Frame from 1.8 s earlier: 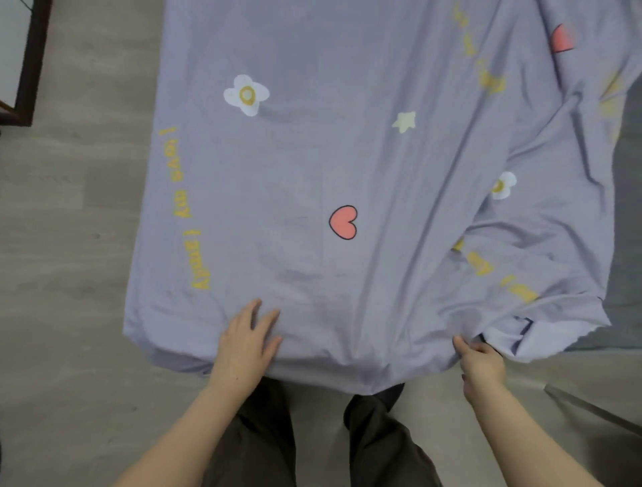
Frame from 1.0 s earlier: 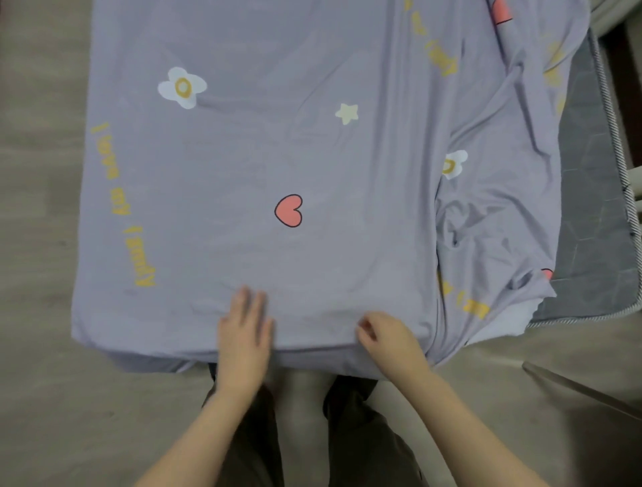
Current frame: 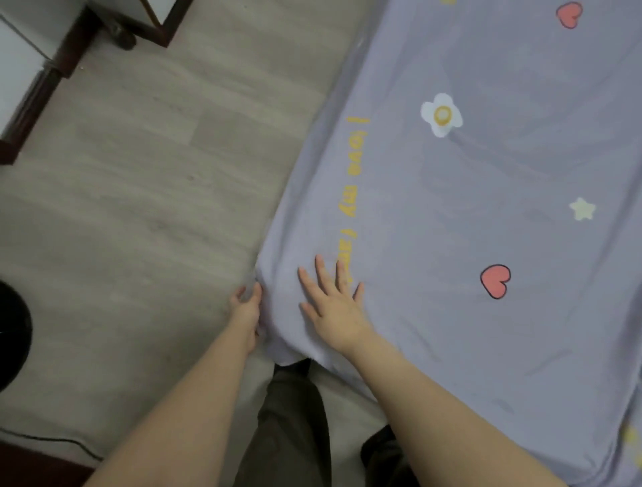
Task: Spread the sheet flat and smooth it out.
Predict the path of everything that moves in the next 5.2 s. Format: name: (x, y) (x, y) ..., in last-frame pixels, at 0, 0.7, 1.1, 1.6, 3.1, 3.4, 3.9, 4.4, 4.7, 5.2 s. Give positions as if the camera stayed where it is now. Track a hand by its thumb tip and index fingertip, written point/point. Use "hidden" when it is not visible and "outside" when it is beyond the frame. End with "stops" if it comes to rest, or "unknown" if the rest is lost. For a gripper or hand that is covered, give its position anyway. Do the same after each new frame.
purple patterned bed sheet: (492, 231) (475, 215) (466, 211) (486, 211) (552, 266) (586, 291) outside outside outside outside
left hand: (259, 281)/(256, 288) (224, 300)/(217, 308) (284, 253)/(292, 254) (270, 217)/(264, 210) (489, 406)/(451, 362) (606, 485)/(511, 406) outside outside outside outside
right hand: (302, 302)/(302, 267) (302, 310)/(294, 273) (298, 316)/(289, 279) (311, 322)/(296, 280) outside outside outside outside outside outside

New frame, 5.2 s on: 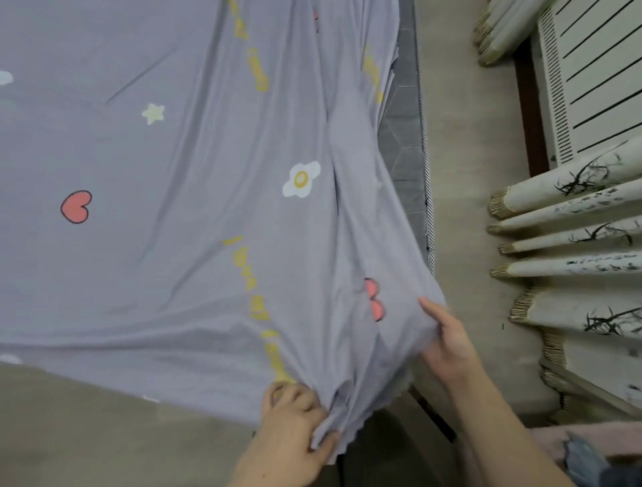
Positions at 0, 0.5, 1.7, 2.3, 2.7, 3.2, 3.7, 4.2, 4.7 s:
purple patterned bed sheet: (211, 191) (221, 200) (219, 155) (265, 131) (294, 125) (290, 145) (290, 154) (321, 147) (298, 150)
left hand: (340, 453)/(326, 442) (369, 418)/(352, 428) (315, 306)/(316, 280) (410, 220)/(380, 199) (439, 246)/(423, 200) (415, 246)/(423, 246) (409, 245)/(417, 247) (450, 243)/(456, 270) (444, 283)/(436, 286)
right hand: (415, 301)/(402, 290) (473, 317)/(477, 310) (423, 214)/(441, 201) (416, 130)/(411, 129) (444, 113)/(427, 129) (417, 138)/(405, 143) (412, 128)/(411, 129) (492, 133)/(484, 138) (450, 119)/(454, 109)

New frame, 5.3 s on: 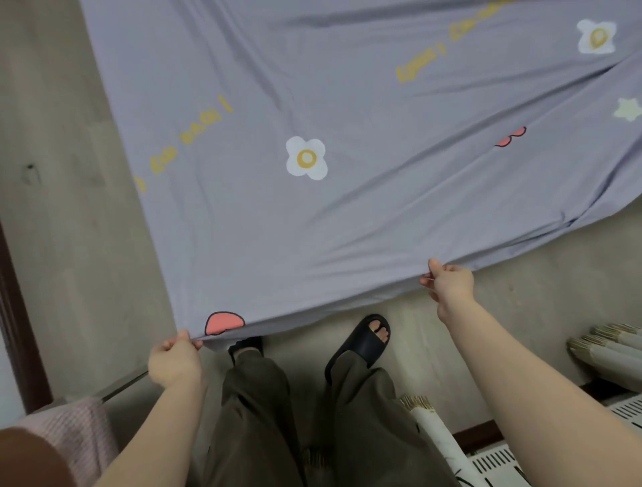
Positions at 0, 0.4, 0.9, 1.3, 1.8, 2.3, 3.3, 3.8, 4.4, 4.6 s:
purple patterned bed sheet: (341, 136) (343, 127) (374, 117) (425, 98) (487, 62) (551, 39) (632, 36) outside stops
left hand: (186, 335)/(184, 341) (253, 289)/(228, 263) (384, 311)/(359, 272) (507, 261)/(488, 239) (569, 222)/(545, 209) (602, 224)/(595, 225) outside outside outside outside
right hand: (432, 262)/(435, 270) (445, 244)/(464, 221) (447, 243)/(478, 216) (538, 232)/(539, 210) (636, 162)/outside outside outside outside outside outside

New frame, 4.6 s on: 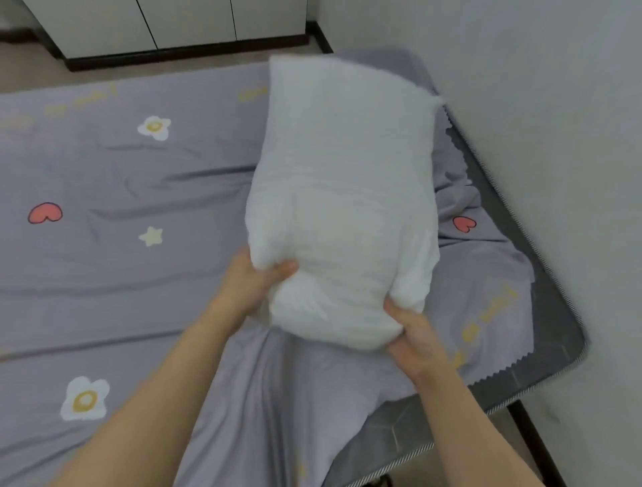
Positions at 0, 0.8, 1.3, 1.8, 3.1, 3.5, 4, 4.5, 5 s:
purple patterned bed sheet: (181, 241) (303, 305) (336, 306) (348, 308) (399, 288) (392, 285) (403, 275) (406, 272) (430, 278)
white pillow: (344, 201) (315, 162) stops
left hand: (301, 261)/(283, 236) (355, 343)/(348, 337) (419, 410)/(405, 412) (435, 405)/(424, 390) (487, 344)/(491, 346) (494, 352)/(489, 351) (504, 341)/(492, 340) (550, 353)/(506, 316) (551, 344)/(548, 340)
right hand: (381, 297)/(370, 278) (473, 306)/(472, 301) (531, 368)/(539, 374) (511, 284)/(511, 259) (492, 233)/(500, 224) (499, 196)/(501, 201) (489, 187)/(478, 169) (499, 217)/(505, 202) (544, 306)/(558, 312)

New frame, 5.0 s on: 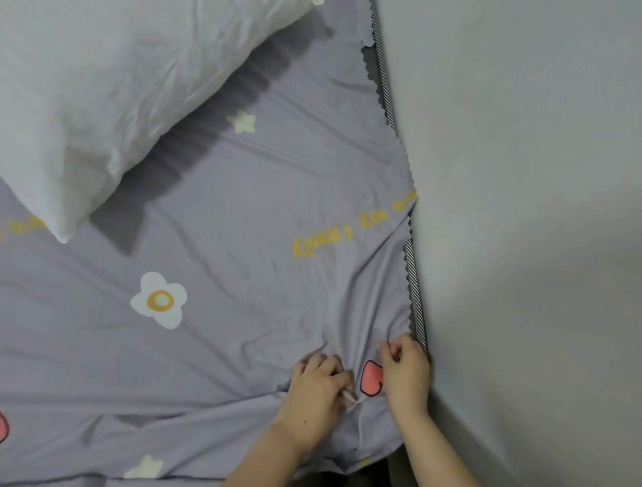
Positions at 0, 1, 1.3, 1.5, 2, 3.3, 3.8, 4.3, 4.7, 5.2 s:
purple patterned bed sheet: (211, 271) (210, 290) (195, 303) (195, 305) (190, 296) (190, 296) (297, 185) (210, 270) stops
white pillow: (110, 65) (110, 65) (110, 65) (110, 65) (110, 65) (110, 65) (110, 65) (110, 65) (110, 65) outside
left hand: (348, 402)/(351, 394) outside/(193, 445) outside outside (216, 418)/(223, 386) (266, 173)/(254, 141) (258, 176)/(251, 144) (256, 177)/(247, 145) (264, 169)/(248, 133) outside/(32, 33)
right hand: (382, 343)/(391, 356) (397, 422)/(402, 407) (422, 419)/(426, 431) (435, 457)/(434, 456) (334, 334)/(330, 324) (351, 120)/(354, 97) (364, 22)/(362, 12) (293, 60)/(291, 51) (321, 50)/(340, 39) outside

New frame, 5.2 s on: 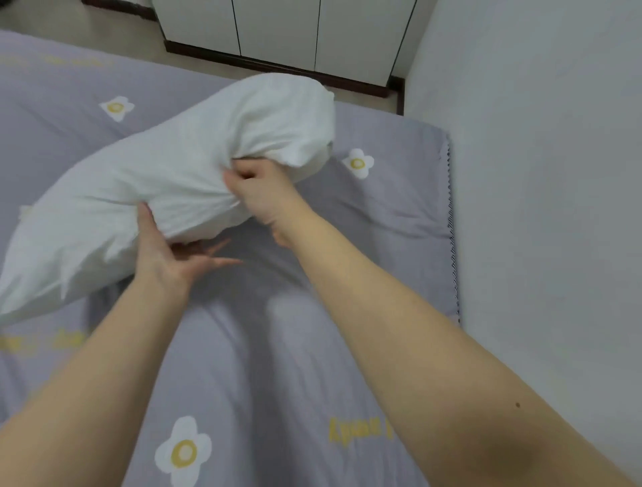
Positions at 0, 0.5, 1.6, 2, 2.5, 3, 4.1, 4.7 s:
purple patterned bed sheet: (251, 301) (251, 301) (251, 301) (251, 301) (47, 486) outside (96, 391) (96, 391)
white pillow: (171, 186) (178, 238) (175, 279) (175, 279) (175, 279) (175, 279) (147, 253) (339, 366)
left hand: (155, 202)/(200, 216) (128, 293)/(143, 283) outside outside outside outside (118, 485)/(121, 426) (293, 355)/(274, 304)
right hand: (230, 180)/(219, 188) (287, 367)/(286, 336) (318, 419)/(334, 378) outside outside outside (245, 297)/(261, 306) outside

